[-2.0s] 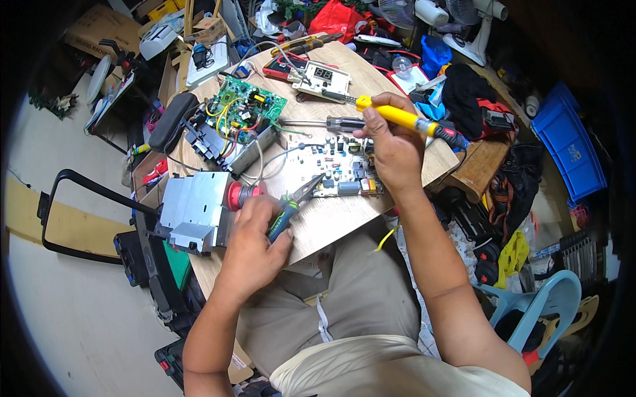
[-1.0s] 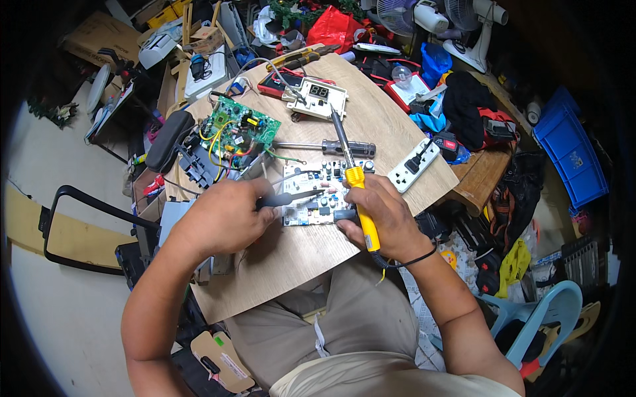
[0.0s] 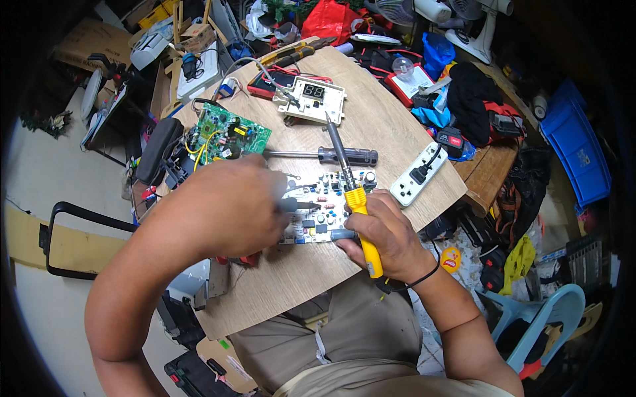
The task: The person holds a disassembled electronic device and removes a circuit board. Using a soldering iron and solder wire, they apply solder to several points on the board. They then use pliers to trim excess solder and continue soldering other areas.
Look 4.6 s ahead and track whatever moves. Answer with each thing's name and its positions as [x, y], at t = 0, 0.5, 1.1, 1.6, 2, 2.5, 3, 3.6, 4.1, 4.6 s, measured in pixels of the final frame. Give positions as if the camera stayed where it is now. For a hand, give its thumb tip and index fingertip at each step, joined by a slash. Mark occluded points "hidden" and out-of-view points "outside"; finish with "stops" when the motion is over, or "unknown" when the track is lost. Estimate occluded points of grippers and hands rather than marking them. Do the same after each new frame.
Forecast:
yellow soldering iron: [357, 200] [360, 205] [367, 223] [370, 170] [416, 158] [381, 168] [375, 159] [376, 166] [381, 186] [392, 242]
green-handled long-nose pliers: [286, 205] [275, 224] [266, 271] [282, 285] [320, 237] [312, 270] [275, 279] [274, 261] [276, 274] [270, 315]
green-backed white circuit board: [324, 207] [320, 207] [309, 224] [321, 221] [325, 223] [320, 228] [312, 216] [312, 218] [317, 228] [327, 270]
left hand: [278, 215]/[263, 199] [267, 244]/[257, 213] [262, 297]/[254, 257] [294, 309]/[275, 272] [317, 259]/[307, 231] [308, 282]/[298, 261] [283, 301]/[264, 293] [285, 284]/[264, 276] [278, 292]/[254, 263] [289, 317]/[271, 293]
right hand: [346, 241]/[348, 222] [347, 246]/[351, 229] [356, 255]/[355, 258] [355, 223]/[364, 200] [404, 186]/[406, 179] [372, 216]/[380, 199] [367, 208]/[374, 196] [367, 212]/[376, 201] [370, 230]/[378, 227] [440, 285]/[405, 247]

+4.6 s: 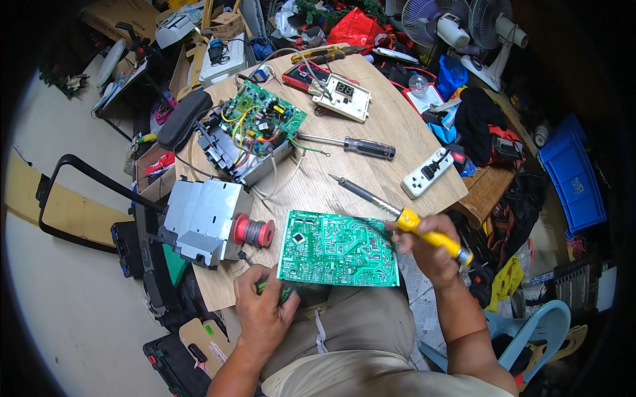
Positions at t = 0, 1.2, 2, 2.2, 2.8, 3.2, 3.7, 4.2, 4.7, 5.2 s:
yellow soldering iron: [407, 219] [412, 233] [413, 238] [413, 235] [413, 234] [413, 229] [407, 224] [371, 201] [467, 193] [535, 160]
green-handled long-nose pliers: [276, 290] hidden [278, 298] [279, 296] [282, 290] [282, 280] [261, 269] [236, 252] [275, 215] [318, 174]
green-backed white circuit board: [339, 249] [337, 251] [338, 255] [338, 252] [338, 247] [337, 242] [335, 254] [312, 213] [321, 216] [321, 216]
right hand: [448, 258]/[417, 226] [439, 235]/[430, 227] [438, 242]/[430, 235] [437, 239]/[430, 234] [436, 237]/[429, 231] [435, 232]/[428, 225] [430, 239]/[423, 226] [349, 230]/[364, 212] [506, 211]/[478, 195] [528, 193]/[524, 180]

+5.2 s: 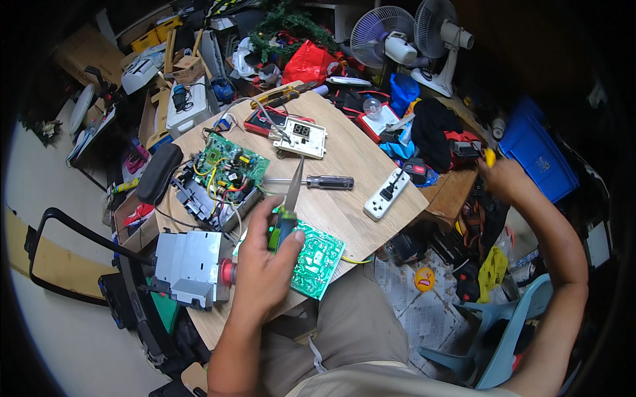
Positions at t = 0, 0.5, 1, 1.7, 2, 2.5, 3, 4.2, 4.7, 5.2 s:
yellow soldering iron: [490, 157] [314, 86] [310, 100] stops
green-handled long-nose pliers: [286, 215] [273, 173] [270, 177] [284, 217] [278, 289] [261, 320] [246, 313] [251, 291] stops
tiny electronic component: hidden hidden hidden [301, 170] [293, 227] [275, 257] hidden [270, 276] [260, 272] [261, 263]
left hand: [298, 232]/[280, 198] [286, 196]/[271, 169] [286, 211]/[272, 183] [287, 242]/[285, 203] [266, 302]/[287, 262] [252, 322]/[271, 288] [249, 315]/[244, 294] outside outside [262, 315]/[257, 314]
right hand: [489, 189]/[483, 178] [330, 105]/[320, 104] [335, 112]/[312, 112] [322, 164]/[303, 161] [301, 228]/[283, 222] [281, 258]/[275, 249] [298, 309]/[295, 306] [276, 275]/[272, 272] [265, 274]/[262, 270] [266, 262]/[262, 259]

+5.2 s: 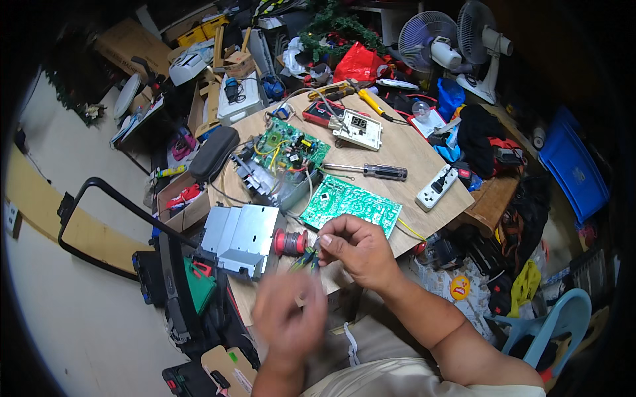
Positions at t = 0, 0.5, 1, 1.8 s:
green-handled long-nose pliers: [307, 257] [307, 257] [321, 248] [352, 283]
tiny electronic component: [317, 238] [327, 234] [291, 258] [305, 260]
left hand: [315, 285]/[310, 284] [306, 249]/[306, 247] [283, 262]/[284, 258] [300, 267]/[295, 263]
right hand: [322, 237]/[317, 236] [331, 245]/[327, 233] [308, 277]/[314, 257] [359, 295]/[367, 300]

